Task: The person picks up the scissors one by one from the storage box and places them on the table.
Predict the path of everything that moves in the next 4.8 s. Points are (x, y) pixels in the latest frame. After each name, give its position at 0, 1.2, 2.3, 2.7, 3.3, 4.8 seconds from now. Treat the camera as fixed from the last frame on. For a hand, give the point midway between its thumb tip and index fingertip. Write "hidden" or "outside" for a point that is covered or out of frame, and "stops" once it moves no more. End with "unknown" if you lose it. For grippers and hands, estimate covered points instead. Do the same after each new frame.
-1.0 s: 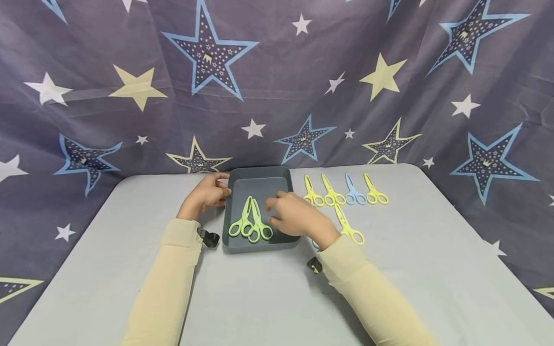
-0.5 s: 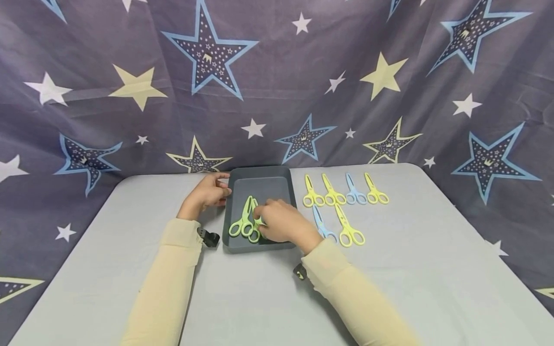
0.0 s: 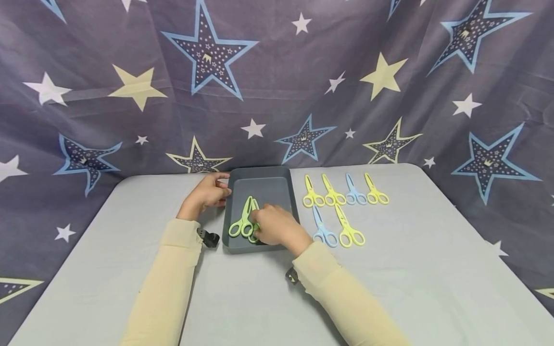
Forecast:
light green scissors: (256, 220) (263, 218) (264, 219) (264, 219) (266, 215) (269, 208)
right hand: (250, 231) (256, 226) (259, 231) (257, 231) (255, 227) (259, 220)

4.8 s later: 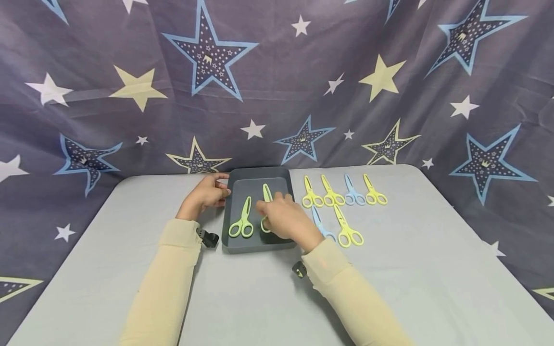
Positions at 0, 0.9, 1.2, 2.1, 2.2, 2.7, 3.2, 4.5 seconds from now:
light green scissors: (268, 208) (300, 201) (316, 200) (352, 211) (355, 213) (362, 222) (365, 225) (367, 226)
right hand: (258, 220) (292, 211) (306, 211) (341, 219) (343, 220) (352, 228) (356, 232) (347, 219)

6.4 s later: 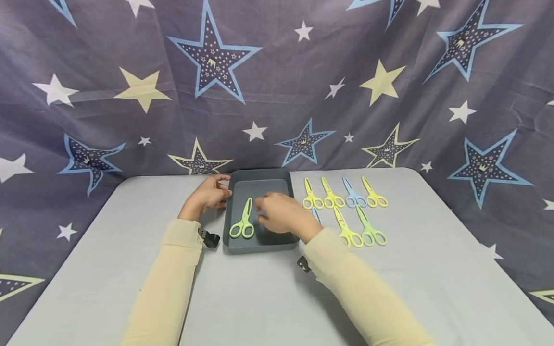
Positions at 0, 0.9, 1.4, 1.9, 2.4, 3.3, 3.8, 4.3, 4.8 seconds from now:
light green scissors: (244, 221) (242, 221) (245, 218) (247, 217) (250, 217) (251, 217) (251, 217) (254, 216) (257, 212)
right hand: (250, 213) (232, 218) (238, 223) (238, 222) (239, 224) (240, 228) (243, 229) (244, 228) (247, 226)

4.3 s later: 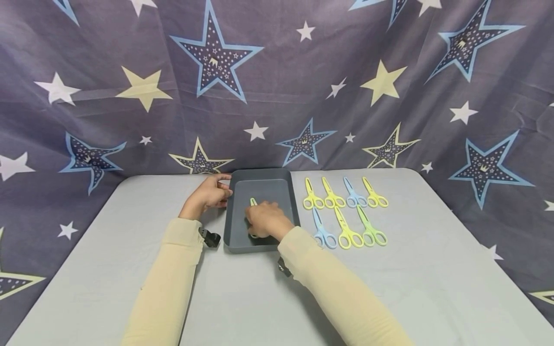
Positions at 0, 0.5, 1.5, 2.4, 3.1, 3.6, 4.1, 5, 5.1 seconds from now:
light green scissors: (255, 215) (258, 212) (265, 211) (265, 214) (265, 214) (265, 213) (264, 210) (268, 203) (269, 202)
right hand: (245, 228) (248, 226) (263, 213) (265, 219) (260, 224) (259, 226) (258, 226) (262, 219) (264, 218)

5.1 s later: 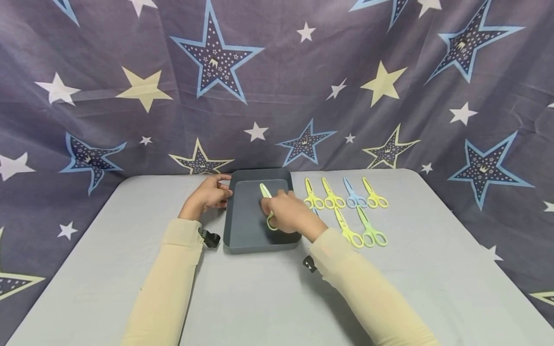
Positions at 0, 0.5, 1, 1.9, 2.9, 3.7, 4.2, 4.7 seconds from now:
light green scissors: (269, 203) (285, 197) (315, 200) (359, 211) (392, 221) (391, 227) (392, 227) (395, 232)
right hand: (264, 218) (279, 213) (308, 215) (351, 224) (383, 232) (381, 235) (381, 234) (373, 220)

